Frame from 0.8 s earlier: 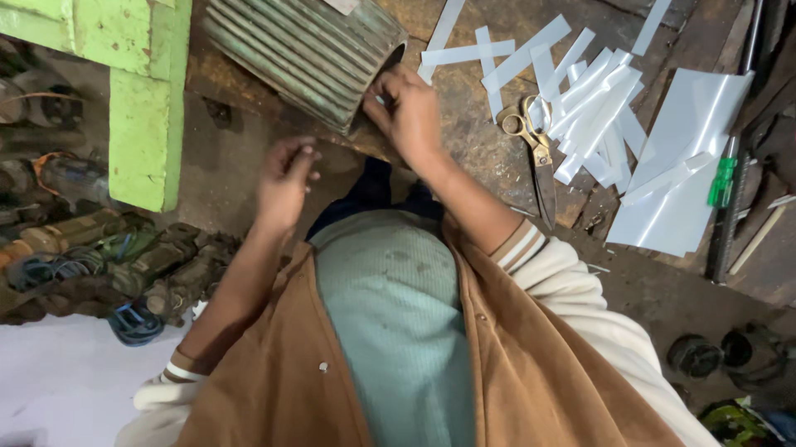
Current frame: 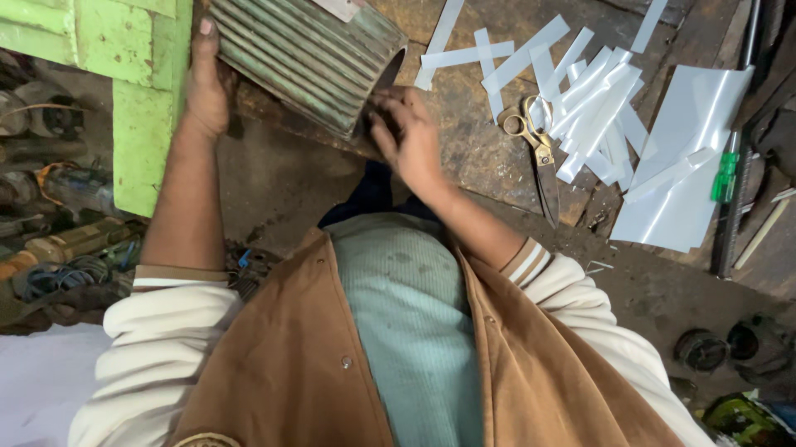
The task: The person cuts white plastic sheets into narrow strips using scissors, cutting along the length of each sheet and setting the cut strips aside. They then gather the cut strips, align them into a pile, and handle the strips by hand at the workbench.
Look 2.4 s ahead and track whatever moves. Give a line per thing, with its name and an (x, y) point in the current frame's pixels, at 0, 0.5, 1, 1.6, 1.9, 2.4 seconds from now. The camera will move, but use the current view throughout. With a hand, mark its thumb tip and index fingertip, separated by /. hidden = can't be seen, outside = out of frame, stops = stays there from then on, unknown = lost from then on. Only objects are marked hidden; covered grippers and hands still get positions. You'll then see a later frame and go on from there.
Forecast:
white plastic strip: (489, 75) (489, 75) (489, 75) (456, 125) (448, 84) (455, 90)
white plastic strip: (526, 52) (526, 52) (526, 52) (526, 52) (526, 52) (486, 141)
left hand: (200, 19)/outside (199, 18)/outside (238, 101)/(218, 78) (417, 188)/(415, 172) (441, 193)/(446, 173) (440, 194)/(441, 175)
right hand: (377, 119)/(375, 101) (418, 127)/(418, 101) (433, 133)/(450, 100) (453, 190)/(460, 155) (448, 147)/(468, 104) (474, 196)/(474, 177)

